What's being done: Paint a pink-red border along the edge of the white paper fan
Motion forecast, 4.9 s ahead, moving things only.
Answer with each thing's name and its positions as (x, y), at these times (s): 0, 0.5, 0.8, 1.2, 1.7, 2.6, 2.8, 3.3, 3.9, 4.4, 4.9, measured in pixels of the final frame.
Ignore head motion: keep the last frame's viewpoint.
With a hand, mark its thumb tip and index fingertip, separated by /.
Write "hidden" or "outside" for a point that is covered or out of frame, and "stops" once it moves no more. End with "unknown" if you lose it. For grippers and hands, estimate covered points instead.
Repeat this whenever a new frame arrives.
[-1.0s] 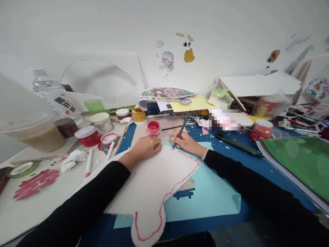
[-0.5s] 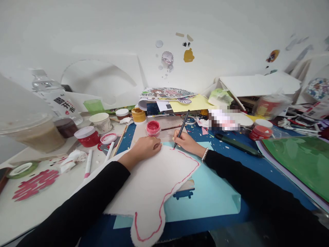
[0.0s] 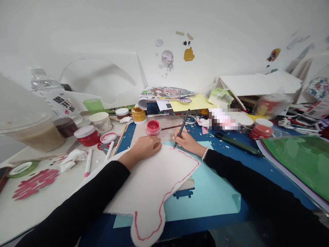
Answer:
thin black paintbrush: (182, 128) (186, 129) (190, 132) stops
right hand: (174, 138)/(177, 140) (175, 136)/(179, 139) (176, 138)/(183, 140) (175, 140)/(183, 141) (176, 140)/(183, 141) (178, 141)/(184, 140) (179, 141)/(184, 140) (179, 142)/(184, 141) (180, 142)/(185, 141) (180, 138)/(187, 138) (174, 134)/(181, 137)

